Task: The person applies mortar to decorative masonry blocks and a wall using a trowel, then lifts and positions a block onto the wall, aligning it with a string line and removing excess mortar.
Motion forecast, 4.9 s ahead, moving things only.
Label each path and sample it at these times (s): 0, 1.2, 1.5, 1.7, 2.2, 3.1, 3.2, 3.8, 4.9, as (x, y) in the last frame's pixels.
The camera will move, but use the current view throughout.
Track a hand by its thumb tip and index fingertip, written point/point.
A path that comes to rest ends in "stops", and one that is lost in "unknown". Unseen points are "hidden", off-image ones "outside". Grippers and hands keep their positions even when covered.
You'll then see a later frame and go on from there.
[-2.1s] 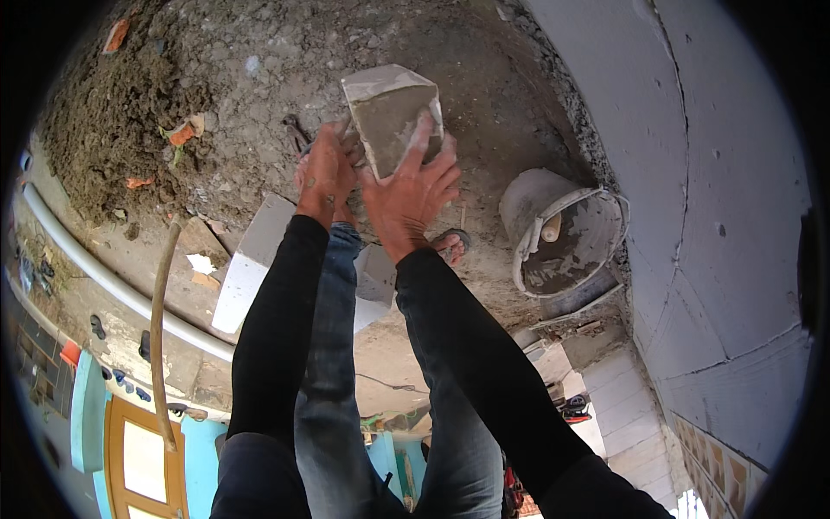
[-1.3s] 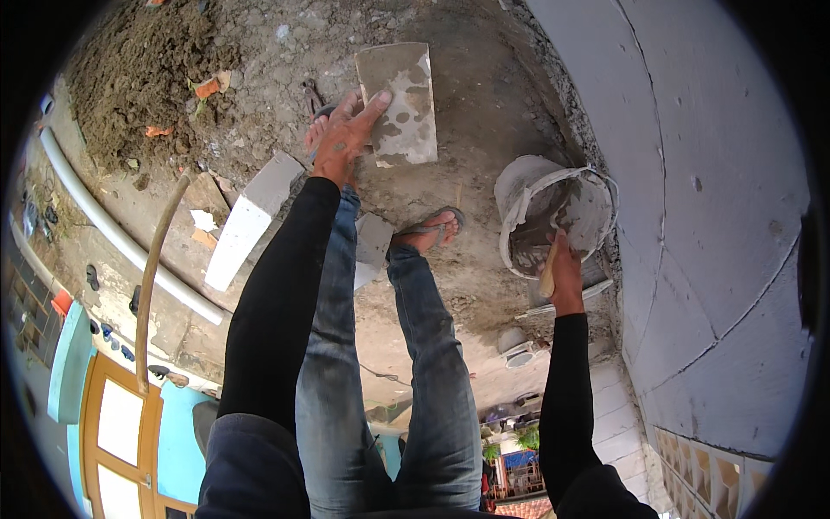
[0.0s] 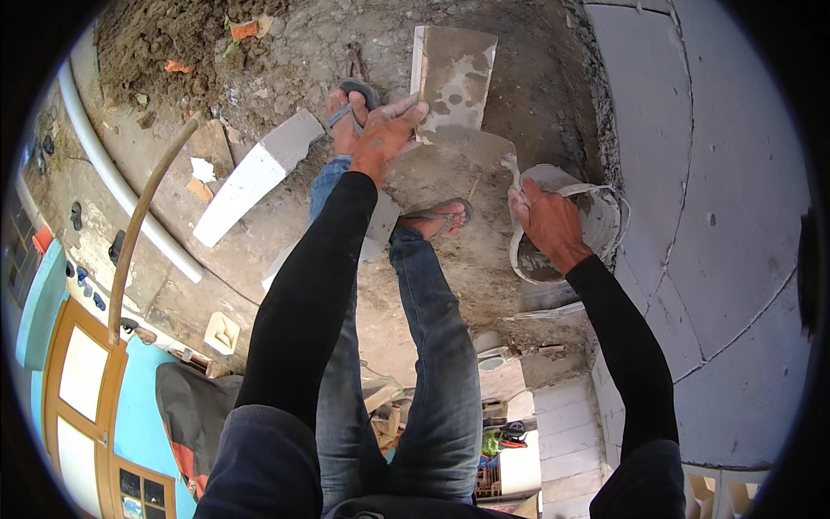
wooden-handled trowel: (486, 156) (484, 107) (509, 101) (505, 121) (493, 38) (483, 22) (477, 31) (468, 23) (497, 39)
left hand: (422, 103)/(422, 103) (439, 132)/(426, 102) (436, 136)/(424, 101) (442, 136)/(431, 102) (442, 147)/(433, 116) (448, 147)/(440, 122) (442, 150)/(432, 120) (446, 147)/(437, 119) (434, 145)/(428, 114)
right hand: (513, 191)/(528, 188) (518, 147)/(538, 144) (535, 147)/(553, 147) (534, 165)/(549, 160) (533, 70)/(542, 63) (499, 36)/(511, 35) (500, 42)/(515, 42) (499, 34)/(514, 38) (527, 62)/(540, 65)

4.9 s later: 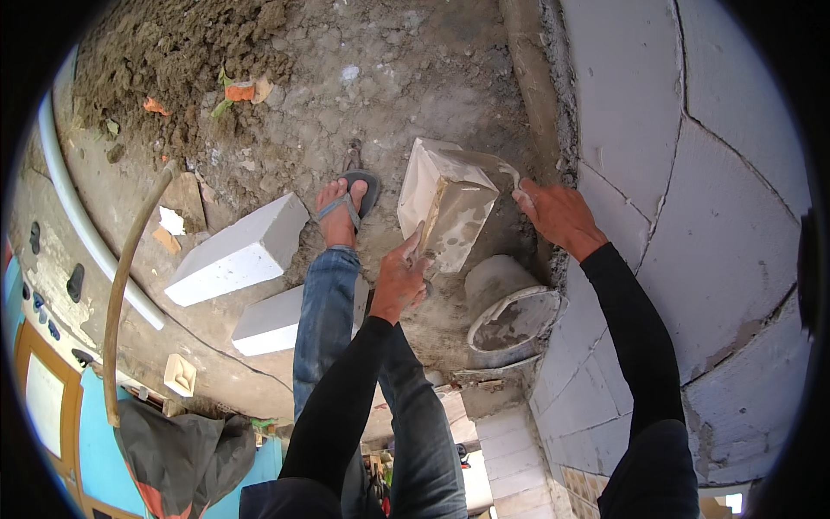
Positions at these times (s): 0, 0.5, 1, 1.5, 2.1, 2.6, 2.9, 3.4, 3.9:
cream decorative block with star pattern: (447, 202) (451, 203) (452, 198) (433, 199) (446, 201) (450, 199) (462, 202) (499, 365) outside
wooden-handled trowel: (498, 166) (511, 177) (473, 226) (480, 298) (491, 312) stops
left hand: (426, 259)/(423, 225) (432, 256)/(424, 225) (397, 207)/(415, 210) (418, 233)/(401, 210) (431, 243)/(410, 212) (403, 170)/(401, 155) (416, 154)/(412, 147) (443, 356)/(430, 325) outside
right hand: (520, 198)/(527, 194) (537, 230)/(540, 217) (491, 278)/(499, 269) (477, 343)/(487, 328) (483, 323)/(515, 309) (422, 232)/(499, 226) (436, 240)/(507, 228) (492, 420)/(557, 371) outside

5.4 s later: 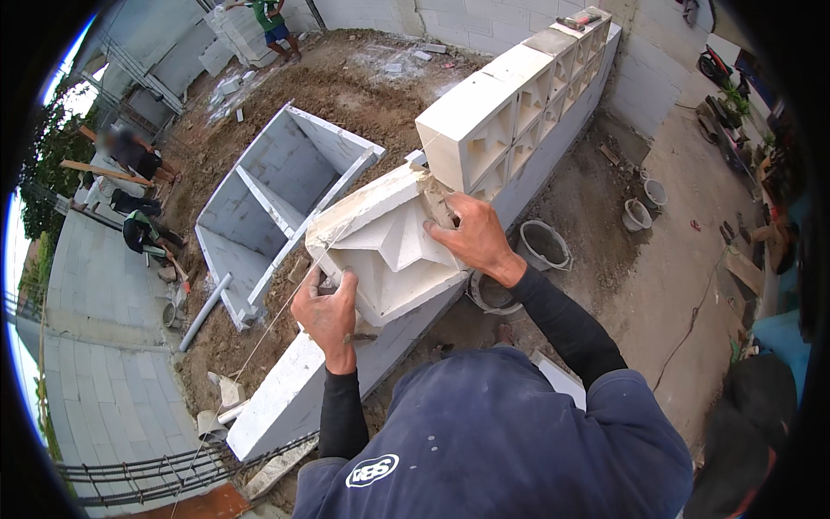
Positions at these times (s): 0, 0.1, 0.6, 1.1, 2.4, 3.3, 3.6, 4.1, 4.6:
cream decorative block with star pattern: (389, 247) (384, 243) (360, 214) (386, 200) (391, 214) (408, 206) (415, 196) (413, 200) (409, 204)
left hand: (345, 276)/(327, 262) (343, 265)/(316, 245) (342, 258)/(317, 246) (375, 250)/(349, 239) (400, 287)/(379, 263) (412, 274)/(388, 236) (416, 271)/(374, 221) (415, 271)/(377, 228) (415, 280)/(378, 228)
right hand: (431, 227)/(441, 202) (429, 224)/(438, 195) (413, 194)/(412, 167) (441, 191)/(440, 161) (463, 212)/(466, 209) (485, 164)/(470, 96) (478, 169)/(411, 130) (476, 163)/(410, 131) (471, 157)/(407, 130)

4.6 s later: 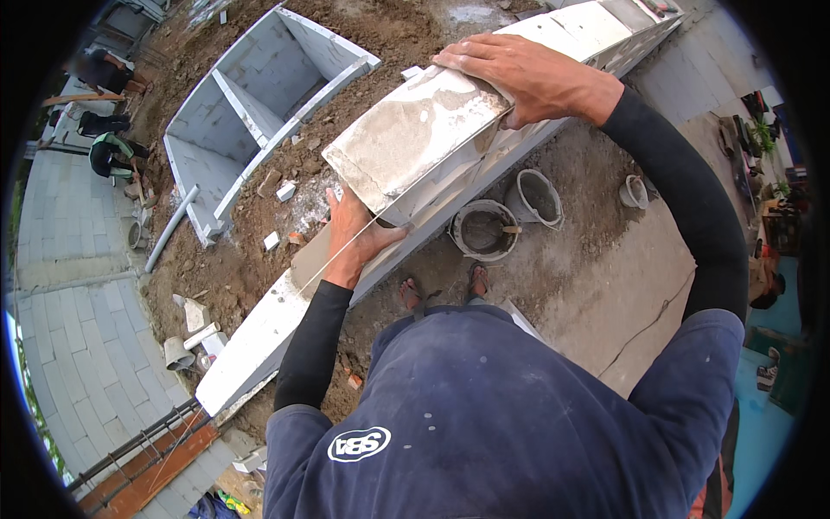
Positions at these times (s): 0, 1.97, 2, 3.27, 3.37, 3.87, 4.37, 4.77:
cream decorative block with star pattern: (415, 145) (499, 194) (501, 194) (386, 139) (385, 139) (399, 136) stops
left hand: (406, 233)/(371, 167) (432, 246)/(383, 191) (432, 246)/(383, 190) (396, 225)/(377, 202) (398, 226)/(374, 192) (401, 231)/(367, 171) (400, 231)/(372, 177) (398, 229)/(375, 183)
right hand: (507, 109)/(436, 58) (530, 135)/(488, 71) (530, 136)/(487, 71) (521, 250)/(524, 239) (534, 213)/(536, 197) (472, 96)/(471, 77) (518, 107)/(524, 90) (519, 269)/(521, 263)

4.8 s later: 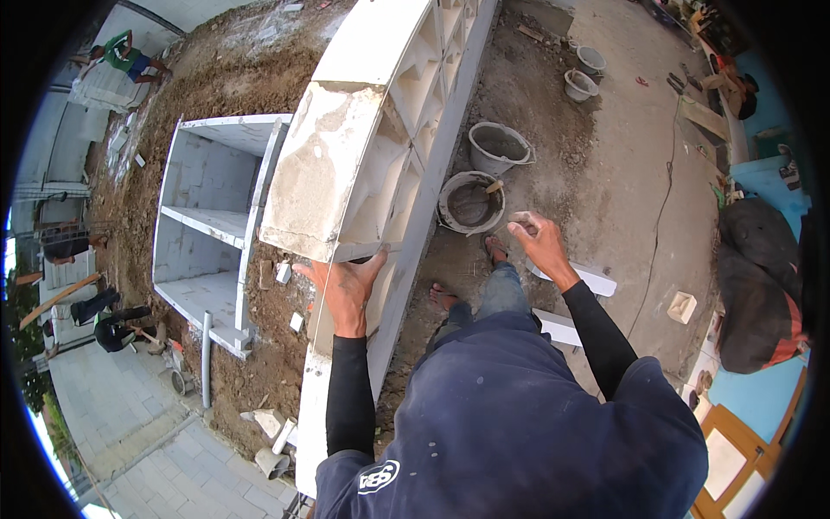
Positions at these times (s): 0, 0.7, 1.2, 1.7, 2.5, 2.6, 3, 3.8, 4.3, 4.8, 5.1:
wooden-handled trowel: (492, 188) (492, 188) (492, 188) (492, 188) (487, 184) (486, 187) (498, 213) (520, 255) (519, 242) (502, 305) (502, 294)
white mortar bucket: (471, 202) (471, 202) (471, 202) (471, 202) (471, 202) (472, 201) (486, 198) (511, 243) (488, 268) (501, 299) (488, 296)
left hand: (382, 254)/(337, 228) (377, 252)/(341, 225) (377, 252)/(342, 231) (377, 270)/(327, 257) (456, 246)/(453, 264) (459, 239)/(458, 252) (477, 241)/(470, 244) (491, 276)/(476, 268) (487, 296)/(475, 284) (475, 321)/(458, 295) (457, 316)/(449, 313)
right hand: (511, 222)/(510, 215) (397, 251)/(394, 210) (409, 216)/(404, 178) (502, 262)/(505, 248) (489, 191)/(495, 183) (487, 194)/(491, 188) (513, 232)/(517, 225) (545, 266)/(544, 250) (532, 247)/(538, 238) (505, 309)/(509, 301) (525, 324)/(526, 322)

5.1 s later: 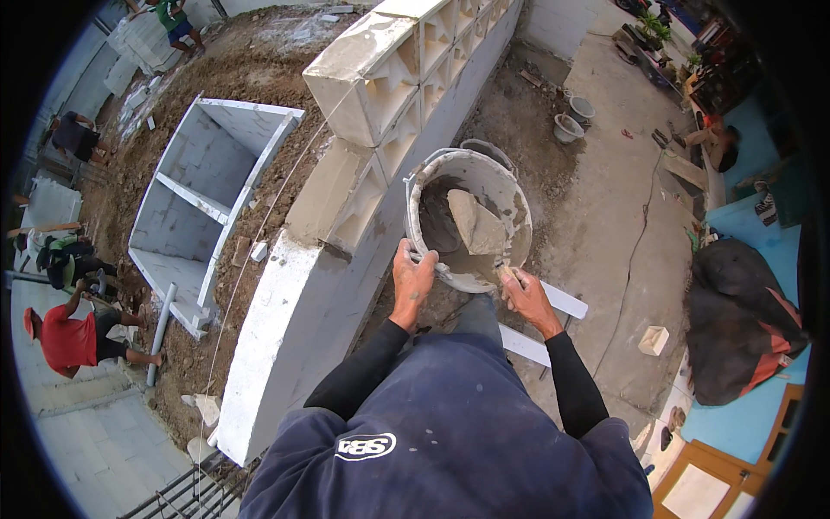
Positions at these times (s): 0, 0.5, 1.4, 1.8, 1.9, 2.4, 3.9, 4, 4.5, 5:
wooden-handled trowel: (481, 230) (430, 178) (477, 165) (475, 230) (468, 232) (460, 269) (405, 143) (378, 131) (417, 128) (424, 105)
white mortar bucket: (468, 218) (450, 247) (447, 250) (466, 247) (472, 245) (478, 254) (438, 263) stops
left hand: (434, 252)/(426, 250) (430, 269)/(425, 269) (425, 273)/(419, 271) (436, 274)/(430, 267) (441, 272)/(435, 259) (442, 282)/(434, 261) (426, 284)/(424, 284) stops
right hand: (501, 275)/(502, 282) (456, 237)/(469, 233) (512, 227)/(508, 223) (503, 251)/(502, 240) (494, 256)/(495, 249) (481, 285)/(482, 273) (410, 200)/(414, 206) (389, 184)/(396, 192) (420, 184)/(424, 188) (429, 169)/(427, 183)

